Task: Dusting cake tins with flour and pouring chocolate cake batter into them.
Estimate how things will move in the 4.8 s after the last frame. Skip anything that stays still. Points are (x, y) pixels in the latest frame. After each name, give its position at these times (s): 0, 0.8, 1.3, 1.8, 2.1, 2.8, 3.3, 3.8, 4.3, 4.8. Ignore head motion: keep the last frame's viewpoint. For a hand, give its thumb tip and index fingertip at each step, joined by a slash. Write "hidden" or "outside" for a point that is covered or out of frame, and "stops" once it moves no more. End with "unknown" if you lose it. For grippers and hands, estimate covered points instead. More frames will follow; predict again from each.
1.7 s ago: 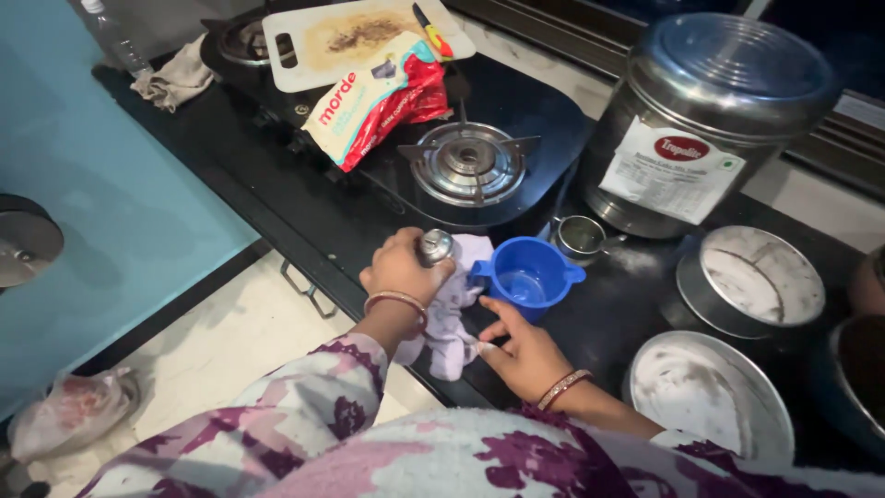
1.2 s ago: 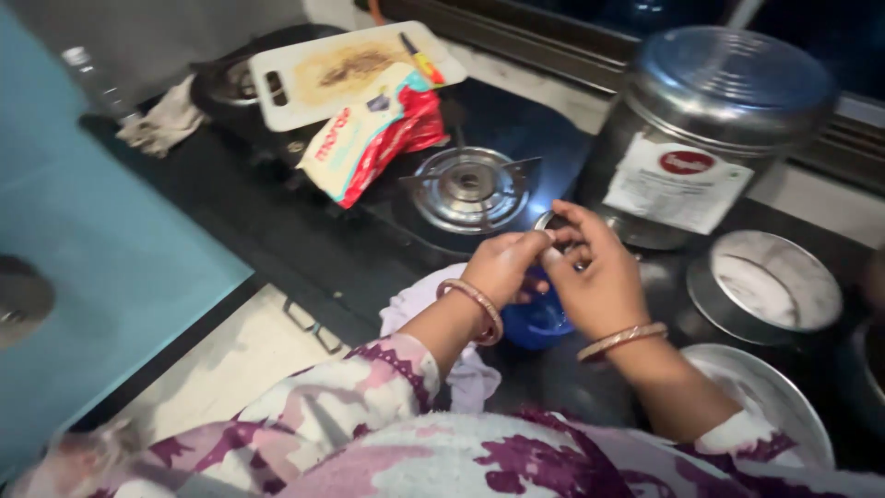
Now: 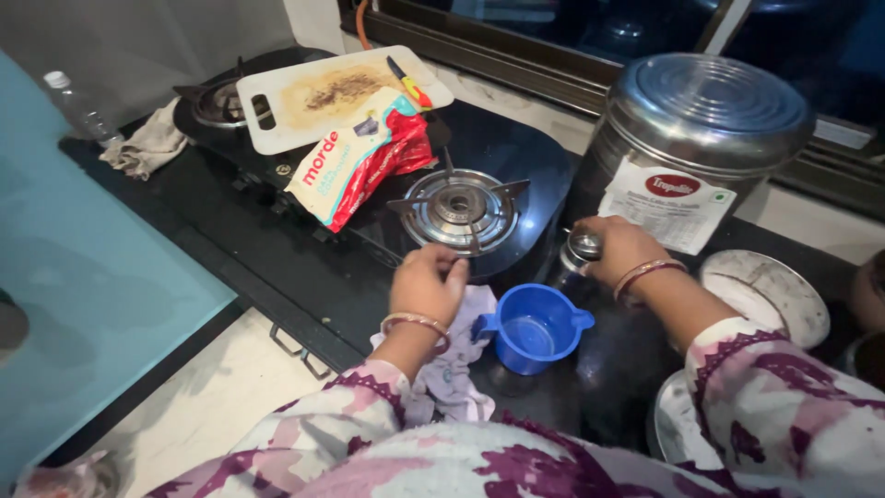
pale lilac cloth: (445, 353) (401, 360) (403, 352) (391, 352) stops
left hand: (464, 264)/(452, 260) (393, 311)/(385, 314) (379, 308)/(371, 305) (521, 281)/(506, 273) (699, 355)/(679, 346) (812, 428)/(768, 402) (819, 407)/(770, 378) (815, 402)/(765, 372) (808, 401)/(773, 371) (809, 419)/(780, 390)
right hand: (587, 270)/(580, 224) (404, 350)/(401, 294) (439, 332)/(415, 295) (547, 327)/(533, 303) (695, 391)/(677, 371) outside outside outside outside outside

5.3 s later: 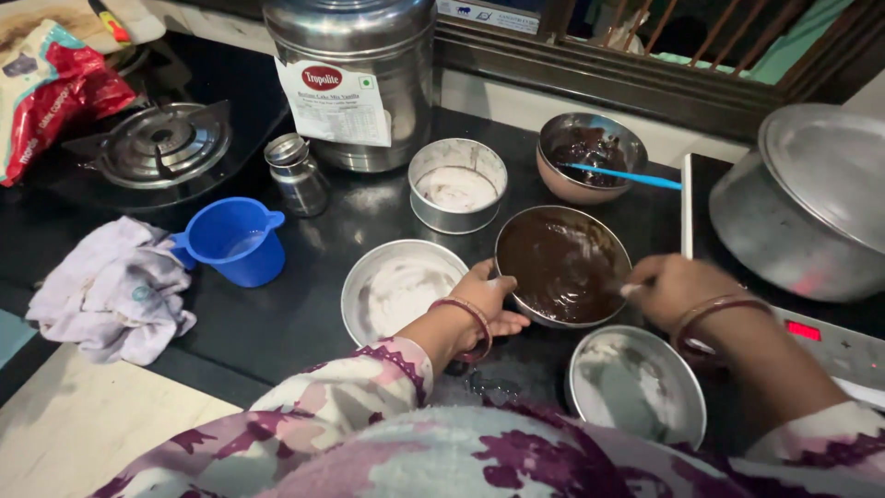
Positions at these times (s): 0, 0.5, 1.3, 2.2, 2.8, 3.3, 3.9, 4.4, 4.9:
steel mixing bowl of chocolate batter: (563, 266) (562, 263) (558, 259) (561, 262) (562, 266) (564, 266) (597, 245) (622, 272) (587, 251)
steel whisk: (619, 286) (611, 256) (596, 286) (599, 281) (612, 287) (620, 267) (673, 254) (707, 284) (670, 264)
shallow round metal cake tin: (636, 389) (636, 389) (636, 389) (636, 389) (636, 389) (636, 389) (636, 389) (636, 389) (617, 384)
left hand: (512, 280)/(506, 263) (485, 235)/(484, 272) (474, 227)/(486, 261) (470, 228)/(482, 267) (478, 236)/(486, 271) (490, 230)/(490, 260) (545, 217)/(534, 233) (571, 246)/(581, 267) (537, 224)/(545, 240)
right hand: (631, 288)/(635, 278) (642, 256)/(636, 279) (611, 272)/(586, 296) (620, 271)/(614, 289) (631, 282)/(631, 299) (653, 247)/(658, 248) (685, 236)/(671, 238) (728, 266)/(702, 276) (671, 382)/(659, 383)

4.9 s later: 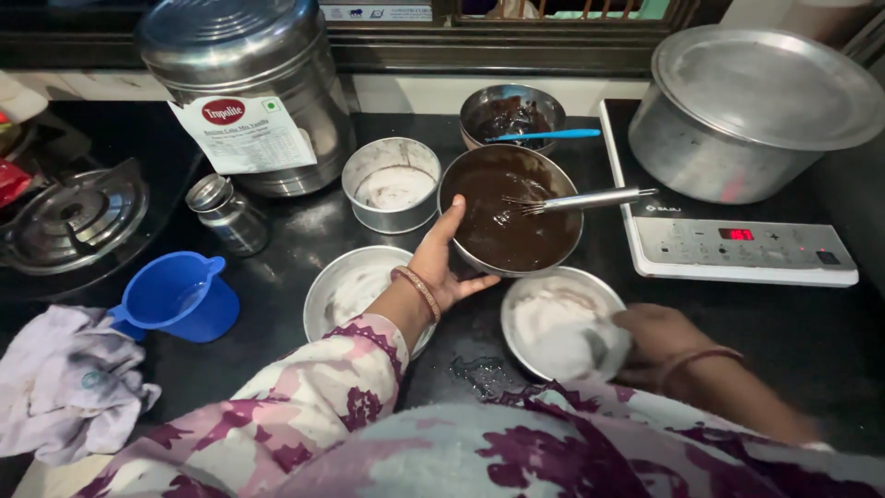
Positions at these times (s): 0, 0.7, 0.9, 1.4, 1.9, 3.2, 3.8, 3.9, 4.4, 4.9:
steel mixing bowl of chocolate batter: (510, 212) (490, 209) (496, 213) (506, 216) (509, 220) (527, 218) (523, 219) stops
steel whisk: (574, 202) (557, 194) (572, 191) (573, 205) (597, 209) (628, 206) (645, 202) (657, 200) (678, 224) (686, 248)
shallow round metal cake tin: (566, 326) (543, 325) stops
left hand: (458, 198)/(475, 212) (442, 202)/(453, 213) (451, 207)/(461, 210) (459, 206)/(456, 203) (475, 213)/(448, 195) (488, 203)/(468, 181) (483, 204)/(460, 184) (485, 204)/(460, 183) (488, 214)/(459, 191) (488, 212)/(459, 188)
right hand: (618, 313)/(611, 318) (596, 175)/(590, 189) (620, 174)/(608, 183) (621, 188)/(605, 195) (639, 192)/(629, 196) (684, 183)/(670, 189) (715, 179)/(699, 180) (734, 178)/(727, 180) (748, 193)/(736, 201) (761, 214)/(748, 223)

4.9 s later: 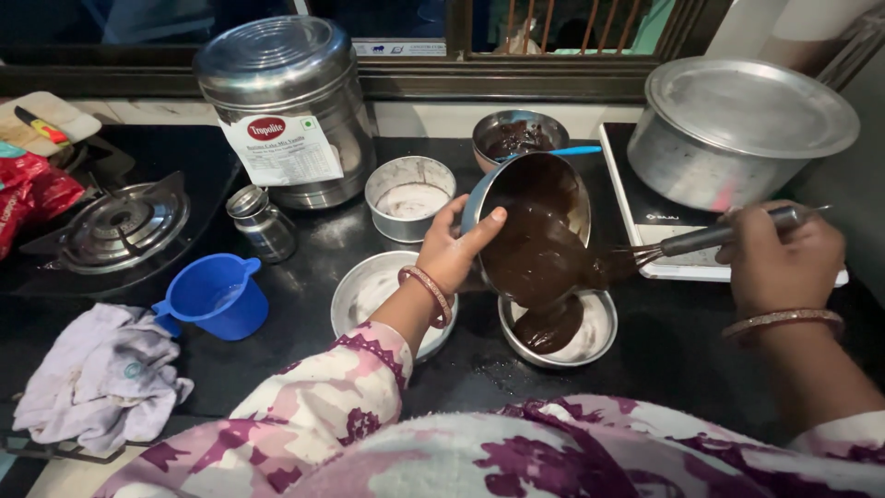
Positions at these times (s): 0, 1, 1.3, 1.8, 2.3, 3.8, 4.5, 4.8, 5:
steel mixing bowl of chocolate batter: (528, 228) (532, 225) (528, 225) (527, 228) (527, 226) (501, 218) stops
steel whisk: (680, 245) (665, 248) (657, 251) (652, 257) (650, 256) (652, 277) (648, 286) (656, 279) (682, 260)
left hand: (498, 215)/(471, 199) (499, 211)/(476, 195) (498, 212)/(470, 197) (499, 215)/(468, 201) (500, 215)/(467, 199) (450, 205)/(470, 220) (447, 206)/(471, 227) stops
right hand: (745, 210)/(734, 219) (710, 219)/(706, 222) (698, 223)/(695, 225) (687, 229)/(681, 233) (682, 231)/(676, 236) (690, 247)/(679, 247) (680, 260)/(673, 265) (704, 247)/(689, 256) (749, 230)/(740, 237)

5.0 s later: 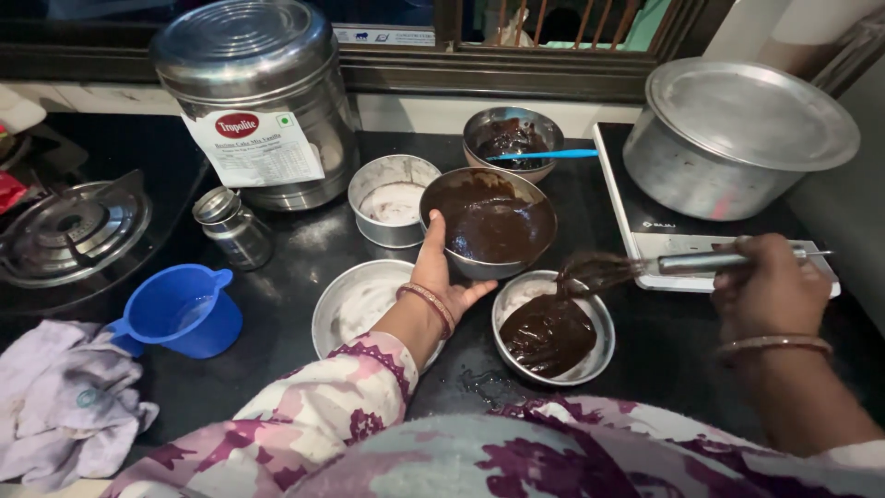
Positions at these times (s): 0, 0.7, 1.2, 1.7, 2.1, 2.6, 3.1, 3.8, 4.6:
steel mixing bowl of chocolate batter: (489, 221) (477, 219) (494, 223) (503, 233) (507, 241) (507, 241) (507, 241) (507, 241) (535, 225)
steel whisk: (675, 264) (550, 213) (555, 219) (548, 214) (553, 227) (553, 227) (553, 227) (553, 227) (585, 222)
shallow round metal cake tin: (553, 328) (553, 328) (559, 338) (555, 351) (550, 351) (562, 360) (572, 364) (572, 356) (578, 358)
left hand: (434, 210)/(461, 227) (417, 209)/(456, 229) (446, 209)/(463, 230) (460, 226)/(482, 246) (493, 279)/(485, 324) (505, 346)/(505, 344) (518, 369)/(509, 376) (511, 348)/(505, 345) (486, 251)/(484, 231)
right hand: (747, 238)/(738, 245) (633, 212)/(608, 236) (607, 350)/(604, 346) (606, 354)/(608, 343) (602, 348)/(609, 341) (616, 337)/(612, 328) (637, 328)/(635, 323) (628, 336)/(620, 322) (608, 209)/(608, 224)

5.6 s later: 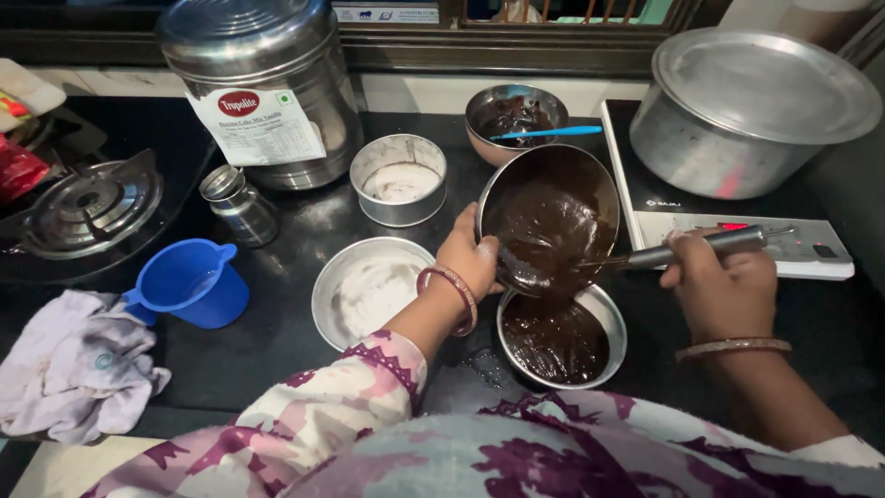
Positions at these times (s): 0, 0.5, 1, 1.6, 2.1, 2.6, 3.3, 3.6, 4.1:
steel mixing bowl of chocolate batter: (549, 220) (552, 219) (549, 221) (524, 212) (492, 220) (501, 212) stops
steel whisk: (644, 259) (654, 285) (655, 284) (638, 313) (635, 321) (692, 314) (597, 206) (568, 216) (564, 218)
shallow round metal cake tin: (561, 336) (561, 336) (561, 336) (561, 336) (561, 336) (561, 336) (553, 321) (556, 320) (566, 318)
left hand: (491, 240)/(474, 202) (490, 241)/(474, 200) (492, 246)/(480, 210) (479, 241)/(481, 226) (458, 250)/(466, 257) (471, 236)/(472, 240) (508, 307)/(508, 317) (508, 320)/(504, 296) (520, 290)/(524, 298)
right hand: (676, 237)/(671, 251) (685, 258)/(673, 266) (681, 270)/(672, 269) (644, 316)/(633, 301) (625, 326)/(622, 315) (740, 301)/(725, 320) (652, 208)/(643, 214) (619, 225)/(615, 231) (619, 321)/(614, 326)

